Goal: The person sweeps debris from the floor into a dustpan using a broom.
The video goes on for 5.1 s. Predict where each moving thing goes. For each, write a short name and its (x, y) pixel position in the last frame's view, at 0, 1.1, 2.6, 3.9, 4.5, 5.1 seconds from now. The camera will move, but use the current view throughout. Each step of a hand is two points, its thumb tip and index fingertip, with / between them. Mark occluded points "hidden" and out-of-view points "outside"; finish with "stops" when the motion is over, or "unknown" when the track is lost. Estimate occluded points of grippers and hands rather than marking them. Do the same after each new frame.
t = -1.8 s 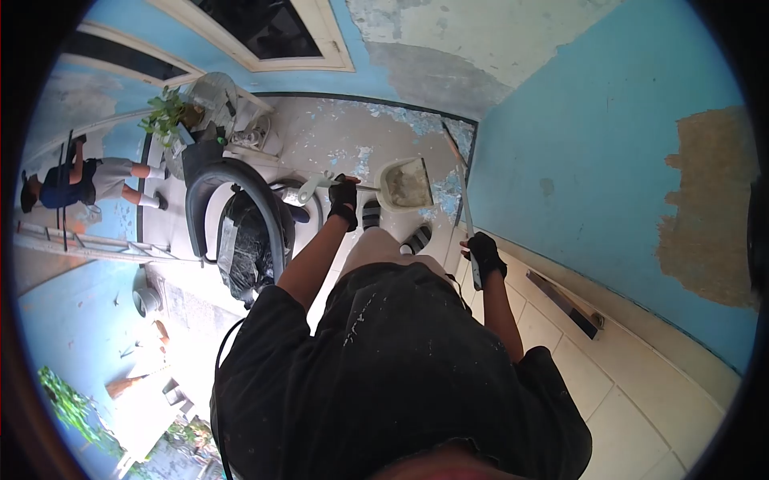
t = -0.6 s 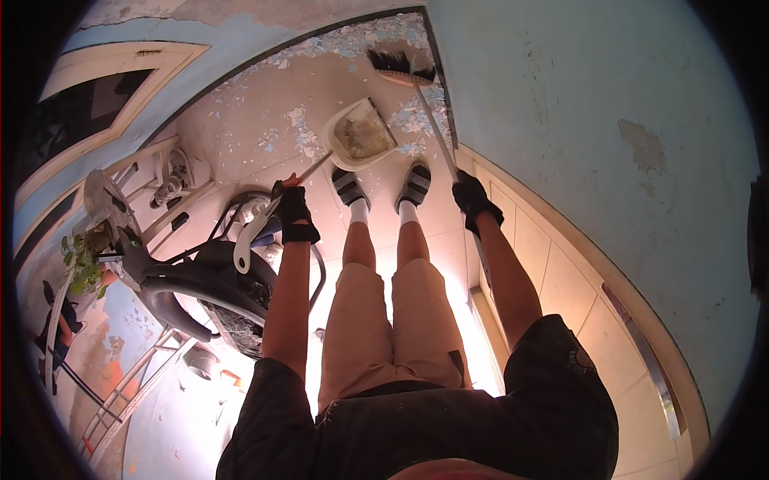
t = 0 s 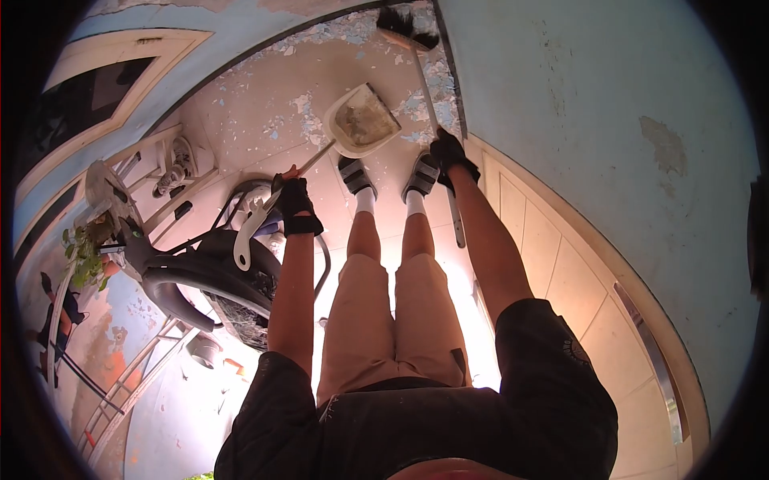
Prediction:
broom with gray handle and black bristles: (427, 94) (288, 167) (416, 154) (416, 261) (410, 310) (391, 269)
white long-handled dustpan: (362, 121) (257, 80) (366, 64) (345, 138) (388, 146) (401, 84)
left hand: (292, 174)/(291, 173) (164, 182)/(164, 174) (220, 122)/(220, 114) (269, 39)/(275, 44) (356, 21)/(364, 25) (403, 7)/(394, 11)
right hand: (438, 140)/(440, 124) (310, 188)/(309, 182) (435, 249)/(434, 231) (400, 304)/(377, 309) (385, 326)/(378, 330) (363, 289)/(354, 288)

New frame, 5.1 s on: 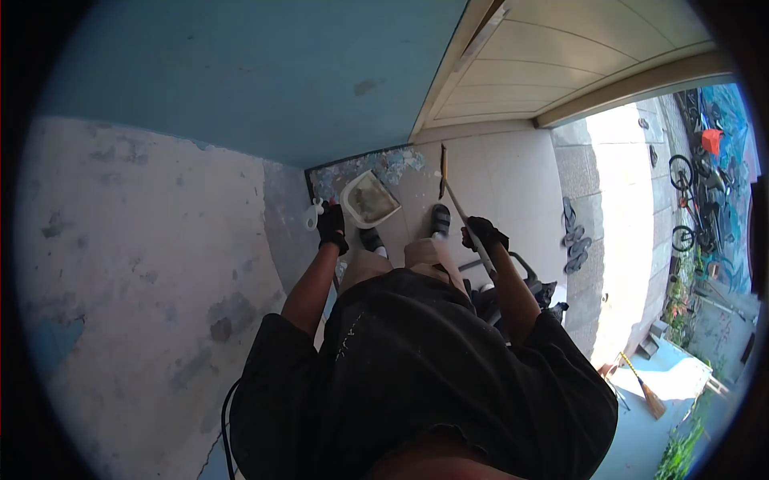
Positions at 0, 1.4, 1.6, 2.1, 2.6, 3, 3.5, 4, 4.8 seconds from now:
broom with gray handle and black bristles: (457, 206) (435, 194) (415, 196) (371, 211) (415, 204) (386, 195) (384, 213) (449, 210) (465, 224)
white long-handled dustpan: (369, 199) (354, 176) (354, 176) (352, 177) (352, 177) (350, 177) (347, 180) (380, 182) (400, 196)
left hand: (332, 200)/(333, 202) (328, 173)/(329, 180) (330, 174)/(328, 181) (331, 176)/(330, 183) (327, 181)/(326, 188) (327, 182)/(326, 188) (323, 190)/(322, 195) (338, 205)/(341, 206) (375, 221)/(359, 209)
right hand: (467, 222)/(465, 227) (429, 222)/(434, 216) (409, 228)/(413, 222) (373, 241)/(375, 239) (411, 240)/(415, 230) (374, 222)/(372, 227) (399, 249)/(398, 239) (444, 244)/(450, 233) (474, 252)/(474, 256)

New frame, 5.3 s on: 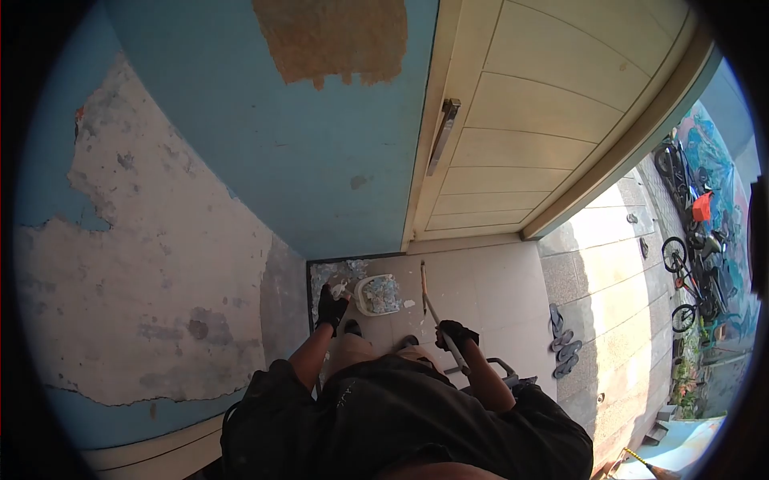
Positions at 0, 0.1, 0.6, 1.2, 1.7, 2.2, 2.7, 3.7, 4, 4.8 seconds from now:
broom with gray handle and black bristles: (433, 312) (430, 310) (417, 302) (414, 306) (415, 305) (416, 304) (418, 303) (433, 306) (433, 296) (467, 285)
white long-handled dustpan: (377, 295) (375, 296) (367, 291) (367, 289) (386, 276) (380, 274) (381, 274) (390, 278) (389, 277) (412, 271)
left hand: (348, 297)/(331, 282) (350, 293)/(335, 279) (343, 293)/(340, 290) (320, 305)/(317, 306) (316, 314)/(314, 309) (325, 310)/(322, 314) (329, 307)/(327, 308) (324, 325)/(320, 325) (330, 314)/(329, 303) (385, 294)/(382, 287)
right hand: (440, 325)/(439, 328) (438, 325)/(438, 329) (425, 317)/(423, 322) (419, 316)/(416, 323) (418, 319)/(418, 324) unknown

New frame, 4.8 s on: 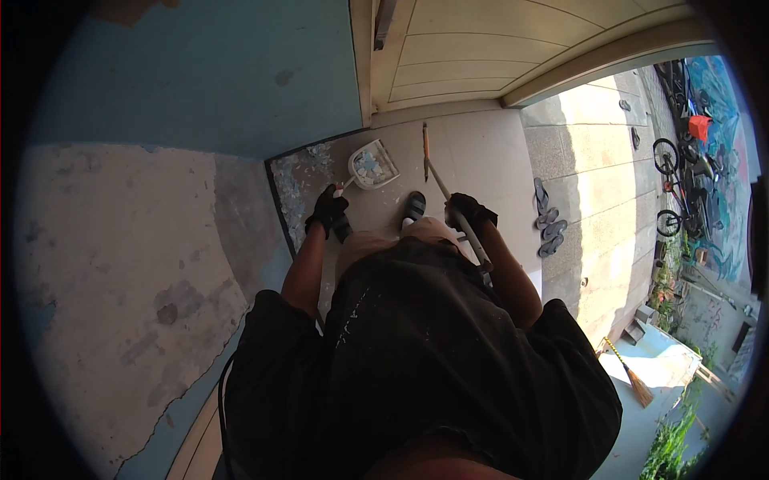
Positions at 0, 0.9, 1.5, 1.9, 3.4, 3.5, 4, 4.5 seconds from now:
broom with gray handle and black bristles: (440, 182) (427, 183) (407, 192) (398, 193) (496, 188) (494, 191) (488, 190) (481, 186)
white long-handled dustpan: (373, 166) (368, 165) (335, 187) (299, 198) (429, 140) stops
left hand: (344, 199)/(341, 189) (342, 199)/(340, 186) (275, 215)/(273, 213) (270, 226)/(265, 221) (441, 119)/(439, 114) (440, 120)/(438, 114) (440, 111)/(438, 110) (414, 159)/(412, 156)
right hand: (450, 199)/(450, 205) (444, 195)/(447, 200) (423, 207)/(422, 211) (409, 196)/(411, 202) (507, 220)/(504, 210) (505, 222)/(503, 214) (499, 221)/(497, 212) (493, 210)/(488, 204)

